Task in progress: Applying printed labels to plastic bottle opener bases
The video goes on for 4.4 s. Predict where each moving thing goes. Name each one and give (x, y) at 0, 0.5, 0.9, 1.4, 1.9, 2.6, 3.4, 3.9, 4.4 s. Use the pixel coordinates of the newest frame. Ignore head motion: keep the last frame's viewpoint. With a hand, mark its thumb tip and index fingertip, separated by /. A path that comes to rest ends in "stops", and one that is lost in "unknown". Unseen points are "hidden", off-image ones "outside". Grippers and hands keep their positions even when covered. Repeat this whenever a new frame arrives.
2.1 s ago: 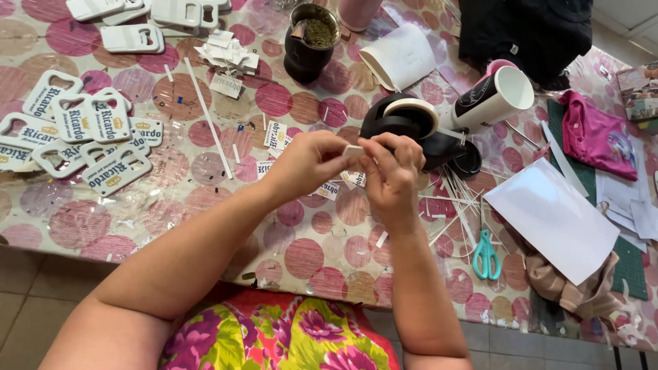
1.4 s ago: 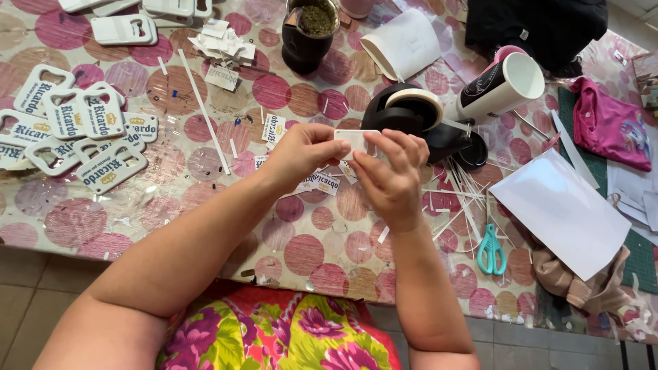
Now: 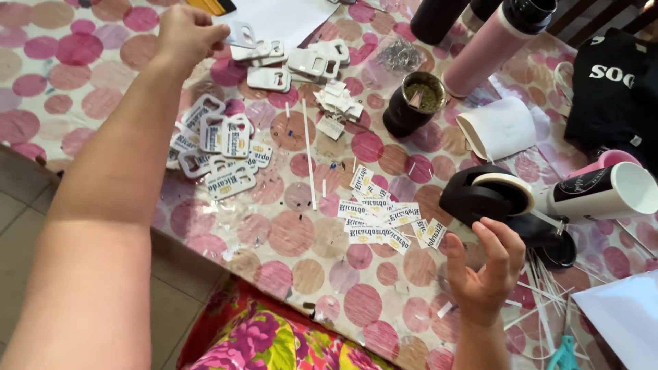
white plastic bottle opener: (236, 35) (252, 32) (252, 32) hidden hidden hidden hidden hidden hidden
white Ricardo bottle opener: (235, 136) (235, 136) (235, 136) (241, 145) (310, 197) (418, 235) (422, 230) stops
left hand: (231, 29)/(222, 39) (240, 28)/(227, 42) (223, 112)/(219, 83) (242, 170)/(260, 125) (304, 229)/(338, 178) (406, 259)/(441, 220) (409, 254)/(438, 213) (407, 252)/(436, 211) (413, 252)/(438, 212)
right hand: (453, 234)/(477, 228) (443, 229)/(458, 222) (427, 234)/(434, 227) (422, 241)/(423, 234) (415, 231)/(414, 208) (405, 230)/(405, 211) (415, 227)/(408, 211) (413, 228)/(409, 212) (411, 231)/(406, 215)

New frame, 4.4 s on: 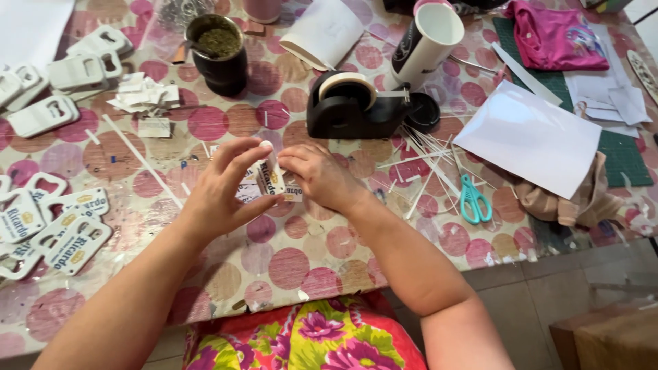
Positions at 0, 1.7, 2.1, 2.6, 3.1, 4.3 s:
white Ricardo bottle opener: (269, 172) (252, 163) (235, 168) (239, 174) (240, 168) (272, 167)
left hand: (280, 196)/(270, 147) (285, 186)/(279, 148) (261, 192)/(257, 189) (265, 189)/(266, 197) (268, 189)/(267, 189) (247, 158)/(262, 147)
right hand: (291, 174)/(277, 163) (295, 170)/(278, 164) (293, 169)/(280, 164) (290, 167)/(278, 162) (293, 169)/(279, 163) (312, 142)/(310, 132)

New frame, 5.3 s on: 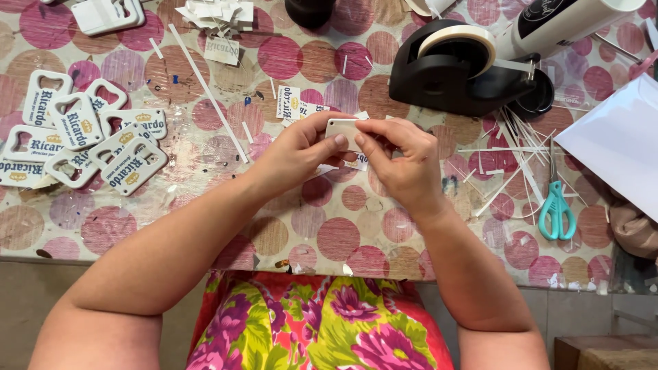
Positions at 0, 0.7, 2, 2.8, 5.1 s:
white Ricardo bottle opener: (350, 135) (395, 151) hidden hidden (386, 199)
printed paper label: (347, 135) (392, 152) hidden hidden (381, 196)
small strip of tape: hidden hidden (513, 65) (586, 121) hidden
left hand: (344, 136)/(356, 116) (377, 152)/(377, 152) (474, 103)/(469, 95) (440, 176)/(432, 165) unknown
right hand: (358, 133)/(358, 122) (465, 106)/(466, 90) (536, 66)/(547, 65) (570, 129)/(584, 115) (579, 282)/(607, 254)

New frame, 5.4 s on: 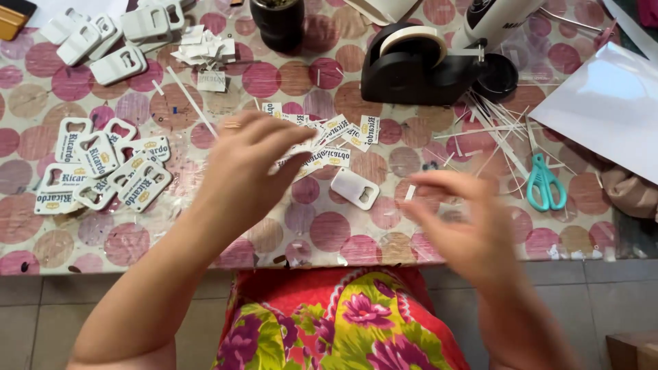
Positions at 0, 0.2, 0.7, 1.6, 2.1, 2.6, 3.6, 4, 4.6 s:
white Ricardo bottle opener: (355, 188) (355, 188) (350, 183) (349, 129) stops
printed paper label: (350, 186) (350, 186) (347, 181) (343, 130) stops
small strip of tape: hidden (377, 126) (349, 129) (381, 69) (372, 83) stops
left hand: (309, 158)/(317, 138) (329, 170)/(331, 155) (331, 171)/(332, 154) (337, 140)/(338, 131) (335, 143)/(337, 133) (335, 145)/(336, 136) (332, 139)/(338, 131) stops
right hand: (407, 208)/(421, 173) (350, 203)/(382, 135) (347, 209)/(353, 127) (354, 140)/(380, 68) (348, 140)/(371, 84) (347, 141)/(370, 85) (350, 139)/(372, 86) (353, 147)/(373, 84) (352, 148)/(373, 84)

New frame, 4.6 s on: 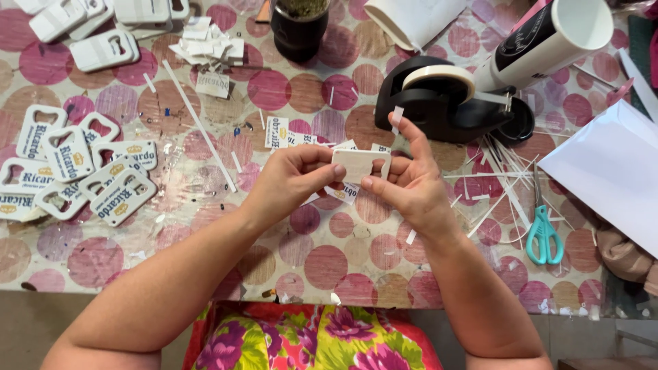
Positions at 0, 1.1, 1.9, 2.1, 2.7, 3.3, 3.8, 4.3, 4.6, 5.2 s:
white Ricardo bottle opener: (361, 168) (361, 169) (363, 168) (362, 168) (363, 170) (359, 168) (354, 146) (354, 142) (362, 150) (346, 149)
printed paper label: (354, 168) (355, 169) (356, 168) (356, 168) (354, 170) (352, 168) (347, 149) (347, 146) (355, 155) (340, 150)
small strip of tape: (396, 118) (401, 116) (402, 116) (402, 115) (400, 117) (420, 112) (355, 148) (351, 148) stops
left hand: (341, 170)/(346, 163) (342, 174)/(348, 166) (344, 174)/(348, 165) (344, 173)/(348, 164) (332, 149)/(349, 166) (345, 173)/(348, 164) (340, 161)/(343, 151) (336, 158)/(342, 150) (341, 166)/(347, 159) (333, 155)/(335, 149)
right hand: (364, 183)/(394, 116) (367, 170)/(397, 111) (368, 170)/(397, 112) (369, 168)/(397, 112) (363, 175)/(394, 114) (387, 158)/(416, 110) (359, 165)/(382, 121) (356, 159)/(370, 158) (357, 158)/(370, 159) (343, 167)/(346, 162)

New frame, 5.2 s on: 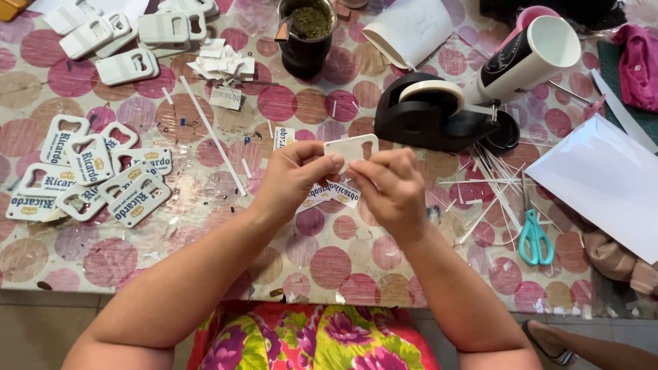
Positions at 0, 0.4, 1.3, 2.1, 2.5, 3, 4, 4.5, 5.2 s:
white Ricardo bottle opener: (351, 153) (358, 164) (210, 79) (120, 64) stops
white Ricardo bottle opener: (140, 200) (140, 200) (140, 200) (140, 200) (142, 199) (257, 203) (365, 172) (356, 164) (358, 172)
printed paper label: (344, 154) (349, 164) (204, 81) (114, 66) stops
left hand: (339, 158)/(340, 153) (345, 170)/(347, 164) (203, 93)/(203, 85) (105, 126)/(103, 130) (155, 218)/(133, 187) (259, 214)/(251, 196) (350, 177)/(360, 146) (355, 180)/(343, 155) (357, 189)/(364, 160)
right hand: (348, 169)/(352, 163) (354, 174)/(353, 154) (384, 169)/(390, 139) (379, 176)/(382, 147) (372, 180)/(375, 154) (368, 192)/(369, 164) (382, 164)/(384, 146) (371, 170)/(373, 150) (370, 174)/(371, 158)

